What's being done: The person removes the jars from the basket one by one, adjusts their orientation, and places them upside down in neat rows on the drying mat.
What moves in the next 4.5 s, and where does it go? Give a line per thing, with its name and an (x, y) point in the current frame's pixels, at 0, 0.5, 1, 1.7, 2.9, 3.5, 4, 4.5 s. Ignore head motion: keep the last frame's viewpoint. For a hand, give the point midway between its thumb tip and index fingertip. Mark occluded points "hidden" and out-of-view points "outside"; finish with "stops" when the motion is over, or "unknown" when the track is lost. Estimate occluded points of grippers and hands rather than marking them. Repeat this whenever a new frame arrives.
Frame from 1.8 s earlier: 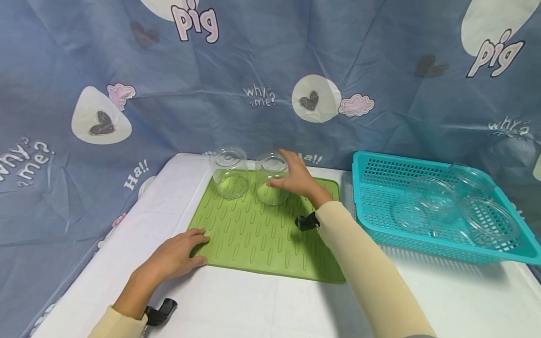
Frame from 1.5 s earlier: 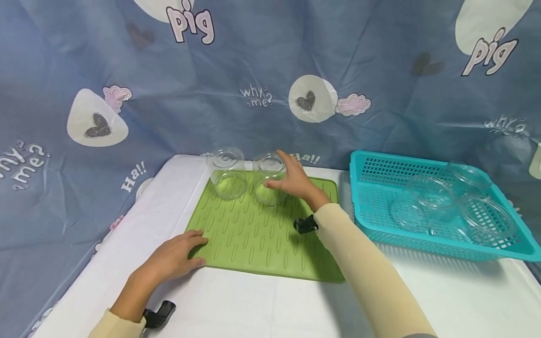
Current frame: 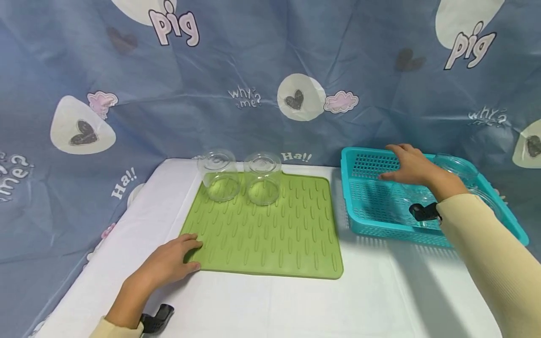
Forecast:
clear plastic jar: (409, 198) (409, 198) (404, 194) (396, 188) (401, 166) (408, 161) stops
right hand: (376, 163) (391, 173) unknown

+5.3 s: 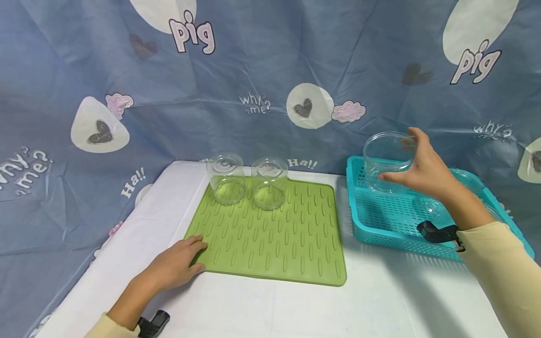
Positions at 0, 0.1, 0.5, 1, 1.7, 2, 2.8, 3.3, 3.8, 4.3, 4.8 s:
clear plastic jar: (388, 163) (381, 163) (352, 162) (314, 165) (280, 201) (277, 211) (272, 230) (275, 225) (267, 221) (264, 226) (266, 231)
left hand: (201, 256) (201, 257) (202, 256) (201, 256) (202, 254) (209, 235) (264, 226) (244, 219) (238, 213) (234, 219) (236, 227)
right hand: (386, 151) (380, 152) (350, 153) (307, 165) (271, 203) (270, 211) (256, 234) (281, 216) (286, 212) (281, 219) (285, 223)

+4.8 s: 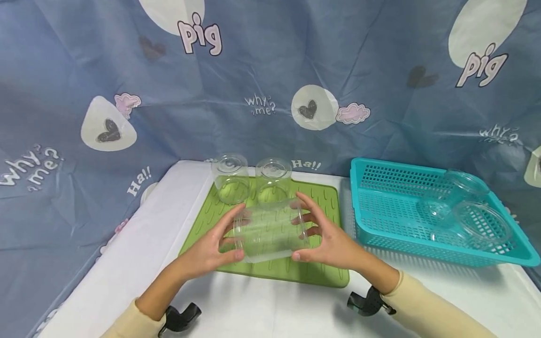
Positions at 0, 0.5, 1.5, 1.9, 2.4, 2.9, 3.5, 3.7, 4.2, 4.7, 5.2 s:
clear plastic jar: (270, 231) (308, 230) (338, 192) (330, 180) (323, 180) (319, 186) stops
left hand: (241, 226) (214, 238) (199, 253) stops
right hand: (289, 223) (320, 225) (341, 187) (330, 173) (319, 172) (312, 176) (308, 177) stops

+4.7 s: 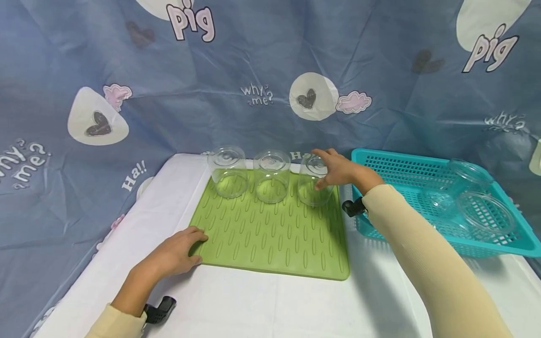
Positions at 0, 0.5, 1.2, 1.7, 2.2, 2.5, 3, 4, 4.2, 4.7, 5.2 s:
right hand: (306, 168) (306, 166) (342, 173) (383, 185) (429, 194) (459, 193) (475, 194) (481, 207) (482, 207) (477, 211) (481, 205)

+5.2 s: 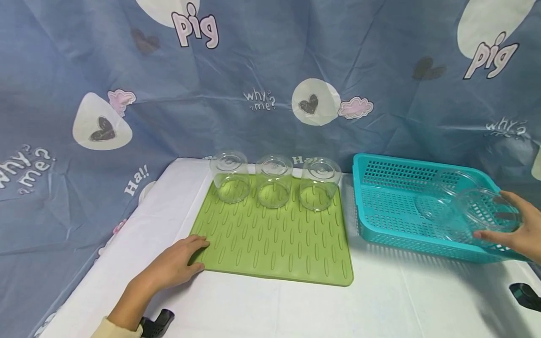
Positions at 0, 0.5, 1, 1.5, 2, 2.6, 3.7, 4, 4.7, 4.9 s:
clear plastic jar: (478, 217) (475, 210) (457, 202) (427, 195) (400, 200) (357, 207) (294, 223) (294, 223) (275, 238) (275, 240)
right hand: (483, 209) (476, 199) (457, 192) (426, 187) (399, 194) (353, 199) (290, 222) (288, 222) (271, 235) (268, 238)

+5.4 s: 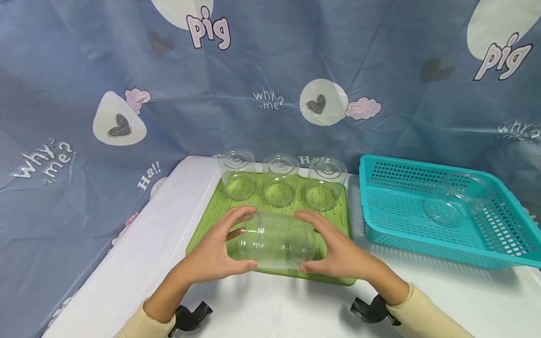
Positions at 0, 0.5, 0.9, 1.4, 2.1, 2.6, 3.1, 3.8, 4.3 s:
clear plastic jar: (276, 241) (278, 240) (286, 229) (280, 219) (249, 218) (240, 217) (235, 211) (225, 213) (224, 210)
left hand: (252, 235) (233, 237) (200, 244) (195, 250) (198, 254) (197, 261) stops
right hand: (290, 239) (294, 235) (293, 224) (281, 215) (245, 211) (233, 209) (225, 202) (213, 204) (211, 202)

